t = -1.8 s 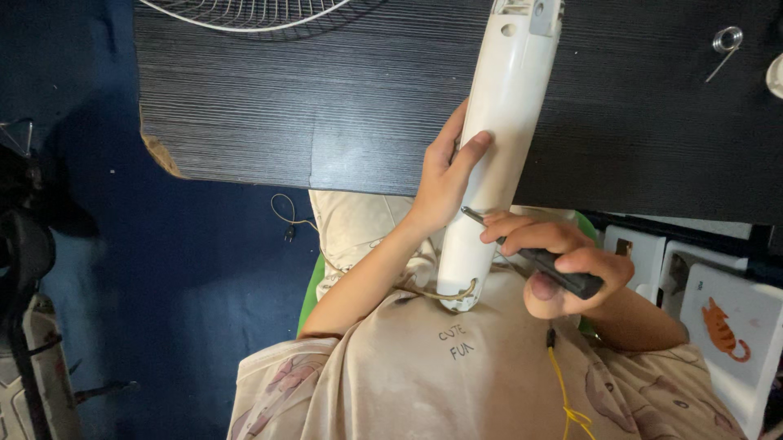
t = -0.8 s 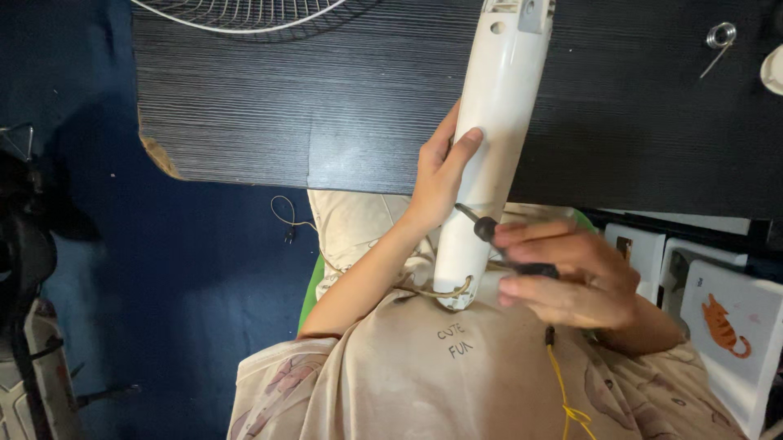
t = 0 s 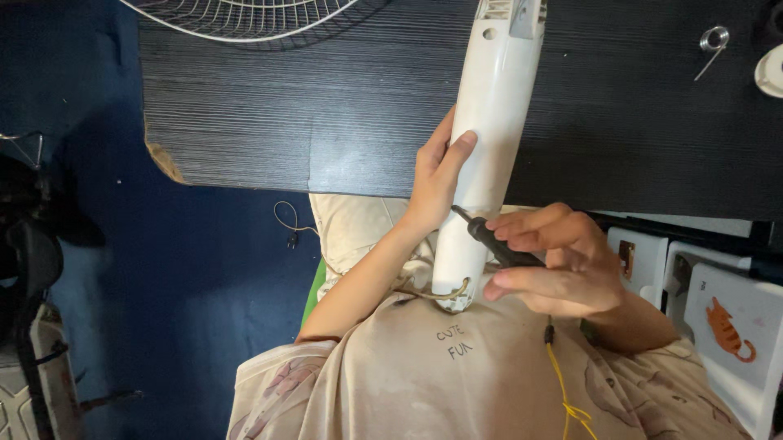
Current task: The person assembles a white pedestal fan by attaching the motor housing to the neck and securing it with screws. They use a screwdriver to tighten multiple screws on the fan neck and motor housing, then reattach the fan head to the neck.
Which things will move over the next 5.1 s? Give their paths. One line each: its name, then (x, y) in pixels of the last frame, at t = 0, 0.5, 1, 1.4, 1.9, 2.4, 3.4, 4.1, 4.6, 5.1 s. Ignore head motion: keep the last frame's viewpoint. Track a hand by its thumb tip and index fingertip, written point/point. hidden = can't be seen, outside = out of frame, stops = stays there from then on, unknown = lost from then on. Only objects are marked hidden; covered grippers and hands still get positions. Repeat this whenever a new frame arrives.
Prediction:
black-handled screwdriver: (499, 247) (499, 252) (491, 248) (500, 252) (498, 245) (496, 246) (499, 241) (510, 245) (504, 252) (541, 279)
right hand: (485, 301)/(495, 279) (482, 295)/(488, 286) (498, 289)/(487, 280) (506, 303)/(493, 299) (498, 296)/(492, 287) (497, 297)/(492, 288) (504, 290)/(493, 289) (485, 260)/(510, 245) (476, 269)/(502, 247) (534, 312)/(563, 290)

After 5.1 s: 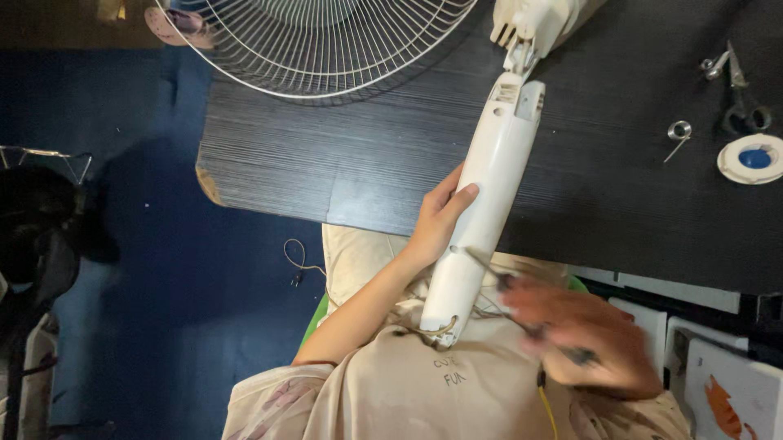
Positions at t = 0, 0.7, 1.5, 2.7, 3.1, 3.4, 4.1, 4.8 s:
white fan neck column: (485, 208) (477, 205) (389, 137) (384, 152) (368, 163) (356, 155) (359, 146) (361, 149)
white fan motor housing: (544, 15) (544, 15) (544, 15) outside outside (644, 10) stops
black-handled screwdriver: (526, 301) (600, 198) (709, 47) stops
metal torsion spring: (679, 133) (679, 133) (679, 133) (679, 133) (679, 133) (669, 135) (643, 141) (514, 136)
left hand: (474, 187)/(478, 157) (498, 219)/(466, 141) (411, 169)/(421, 76) (422, 175)/(411, 100) (403, 181)/(403, 112) (398, 183)/(397, 112) (422, 173)/(411, 96) (494, 166)/(502, 98)
right hand: (525, 342)/(548, 317) (620, 53)/(640, 29) (591, 52)/(628, 11) unknown

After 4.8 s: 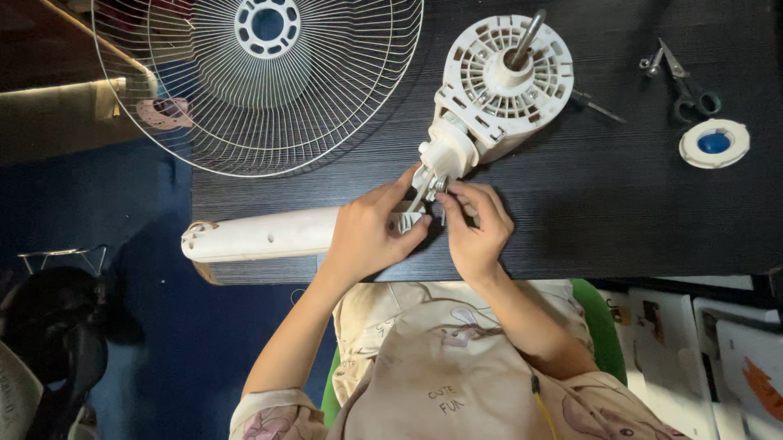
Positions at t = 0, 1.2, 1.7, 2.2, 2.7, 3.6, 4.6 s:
white fan neck column: (303, 233) (306, 236) (311, 235) (314, 251) (314, 245) (307, 242) (328, 273)
white fan motor housing: (504, 88) (504, 88) (504, 88) (488, 87) (491, 90) (493, 87) (476, 91)
left hand: (427, 222)/(418, 164) (438, 210)/(425, 169) (355, 265)/(339, 206) (343, 267)/(342, 222) (343, 255)/(348, 219) (365, 255)/(327, 196) (388, 257)/(342, 216)
right hand: (442, 193)/(452, 182) (446, 209)/(459, 172) (554, 28)/outside (511, 40)/(496, 40) (516, 37)/(509, 57) (513, 43)/(497, 44) (496, 36)/(489, 46)

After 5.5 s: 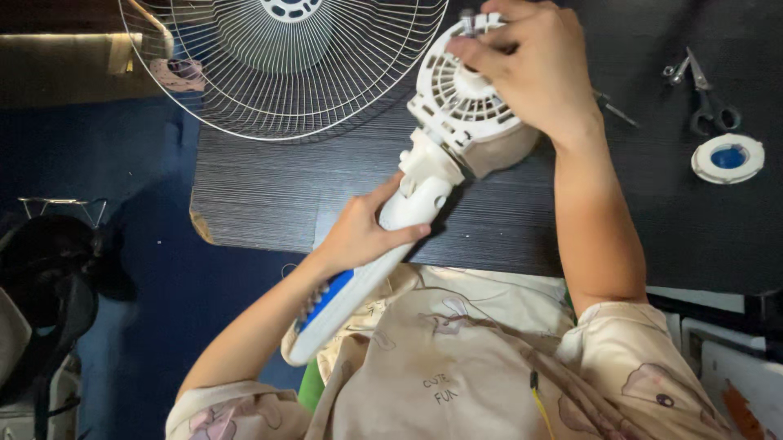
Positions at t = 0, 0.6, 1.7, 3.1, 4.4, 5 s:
white fan neck column: (365, 266) (385, 283) (402, 283) (401, 277) stops
white fan motor housing: (477, 98) (463, 125) (489, 121) stops
metal bolt: (680, 70) (680, 70) hidden (464, 240) (456, 229) (454, 225)
left hand: (423, 232)/(402, 170) (420, 245)/(393, 174) (439, 257)/(421, 187) (440, 252)/(421, 183) stops
right hand: (459, 52)/(477, 50) (405, 78)/(442, 69) (631, 16)/(623, 24) (484, 260)/(482, 250) (457, 232)/(464, 227) (584, 164)/(580, 168)

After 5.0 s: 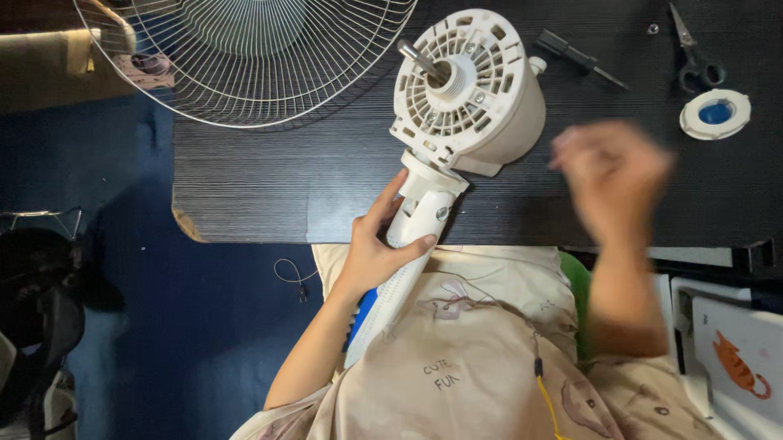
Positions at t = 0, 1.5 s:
left hand: (432, 240)/(404, 170) (434, 247)/(413, 184)
right hand: (573, 139)/(569, 144) (449, 221)/(441, 216)

